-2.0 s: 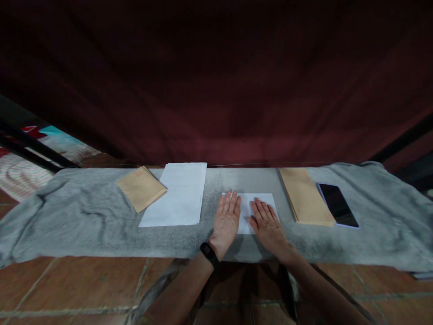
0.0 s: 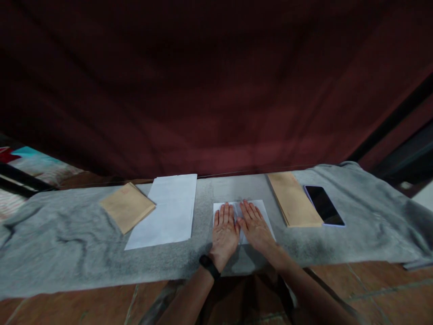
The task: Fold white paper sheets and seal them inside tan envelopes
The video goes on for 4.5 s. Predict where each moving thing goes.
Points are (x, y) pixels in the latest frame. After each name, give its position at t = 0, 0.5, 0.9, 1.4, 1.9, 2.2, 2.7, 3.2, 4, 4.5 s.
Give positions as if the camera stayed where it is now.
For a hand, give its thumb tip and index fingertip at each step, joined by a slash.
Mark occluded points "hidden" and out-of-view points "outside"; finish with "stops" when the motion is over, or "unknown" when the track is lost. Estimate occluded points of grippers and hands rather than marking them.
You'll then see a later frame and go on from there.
left hand: (235, 222)/(232, 207) (230, 221)/(228, 207) (226, 221)/(220, 207) (225, 221)/(217, 208) (223, 222)/(216, 207) (223, 222)/(216, 207) (224, 222)/(217, 207) (227, 222)/(223, 209) (243, 231)/(237, 213) (232, 229)/(227, 212)
right hand: (241, 220)/(241, 205) (239, 220)/(238, 208) (241, 220)/(242, 206) (250, 220)/(252, 205) (254, 221)/(258, 205) (256, 221)/(259, 205) (256, 221)/(260, 204) (245, 231)/(243, 214) (249, 230)/(244, 213) (252, 228)/(255, 210)

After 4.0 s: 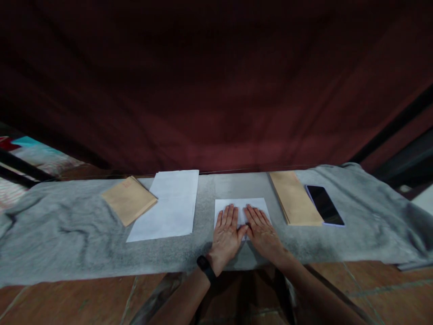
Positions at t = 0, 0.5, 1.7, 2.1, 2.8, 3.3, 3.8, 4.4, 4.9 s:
left hand: (244, 227)/(238, 210) (234, 225)/(228, 208) (235, 216)/(232, 203) (227, 215)/(222, 202) (229, 223)/(225, 207) (239, 241)/(239, 221) (232, 239)/(225, 219) (238, 227)/(237, 211) (238, 222)/(239, 207)
right hand: (250, 227)/(245, 210) (253, 224)/(257, 207) (243, 215)/(245, 203) (251, 214)/(255, 200) (253, 222)/(257, 204) (246, 241)/(249, 219) (257, 238)/(263, 218) (248, 227)/(249, 209) (241, 221)/(243, 207)

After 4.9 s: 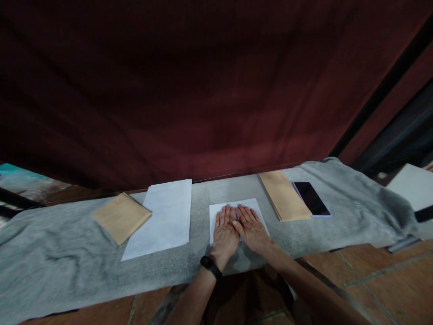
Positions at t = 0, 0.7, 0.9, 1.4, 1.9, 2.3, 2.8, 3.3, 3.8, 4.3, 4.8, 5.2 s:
folded white paper sheet: (236, 220) (236, 220) (236, 220) (235, 222) (235, 220) (233, 211) (228, 222) (232, 216) (231, 217) stops
left hand: (233, 226)/(233, 211) (218, 222)/(213, 210) (216, 221)/(211, 210) (214, 216)/(209, 210) (219, 216)/(218, 216) (219, 216)/(217, 211) (213, 219)/(214, 211) (223, 223)/(221, 220) (217, 223)/(217, 226) (221, 226)/(217, 220) (229, 226)/(229, 214) (237, 234)/(230, 216)
right hand: (235, 224)/(237, 210) (246, 219)/(250, 205) (249, 219)/(253, 204) (250, 219)/(252, 204) (239, 231)/(236, 212) (249, 221)/(237, 210) (248, 225)/(236, 223) (250, 227)/(247, 226) (252, 222)/(251, 225) (248, 225)/(243, 216) (242, 236)/(237, 220) (246, 235)/(243, 217)

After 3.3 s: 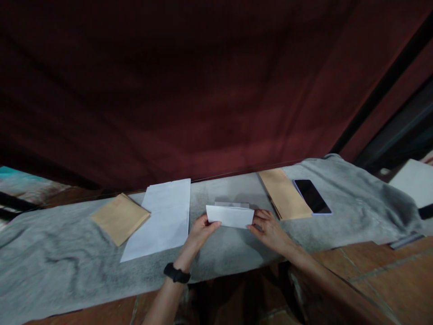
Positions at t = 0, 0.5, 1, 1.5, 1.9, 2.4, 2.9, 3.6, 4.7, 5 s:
left hand: (221, 223)/(220, 220) (217, 223)/(216, 226) (220, 226)/(216, 220) (229, 226)/(228, 214) (236, 233)/(229, 215) (229, 232)/(222, 215) (247, 230)/(245, 215) (244, 218)/(242, 205) (242, 228)/(229, 209) (242, 228)/(230, 208)
right hand: (249, 227)/(247, 226) (252, 222)/(251, 224) (247, 225)/(242, 216) (242, 236)/(237, 219) (245, 235)/(242, 217) (251, 233)/(249, 214) (249, 243)/(244, 224) (248, 243)/(245, 225) (250, 222)/(247, 209) unknown

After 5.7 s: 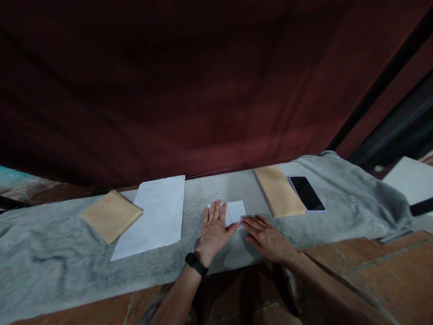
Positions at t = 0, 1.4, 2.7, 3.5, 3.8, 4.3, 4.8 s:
left hand: (236, 224)/(225, 205) (234, 213)/(231, 200) (218, 233)/(228, 224) (215, 217)/(212, 203) (211, 214)/(214, 202) (211, 217)/(216, 205) (227, 221)/(229, 209)
right hand: (247, 237)/(240, 225) (249, 239)/(240, 226) (247, 228)/(239, 221) (246, 205)/(244, 206) stops

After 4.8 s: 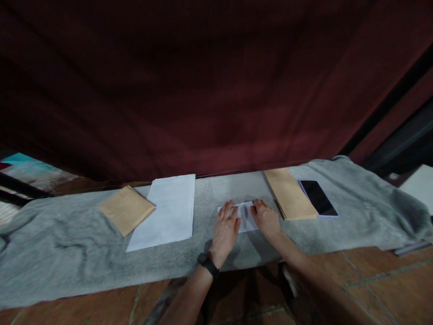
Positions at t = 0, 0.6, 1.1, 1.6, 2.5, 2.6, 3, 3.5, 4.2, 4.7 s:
left hand: (237, 220)/(239, 209) (240, 225)/(239, 208) (235, 223)/(227, 208) (241, 226)/(227, 208) (241, 225)/(228, 208) (241, 223)/(230, 207) (265, 227)/(258, 211) (254, 216)/(249, 203) (231, 219)/(226, 205) (222, 214)/(227, 211)
right hand: (254, 208)/(254, 206) (242, 222)/(240, 207) (249, 226)/(248, 209) (255, 240)/(253, 218) (263, 254)/(254, 228) (262, 256)/(254, 229) (263, 259)/(256, 233) (263, 257)/(254, 229) (263, 243)/(253, 228) (257, 234)/(249, 222)

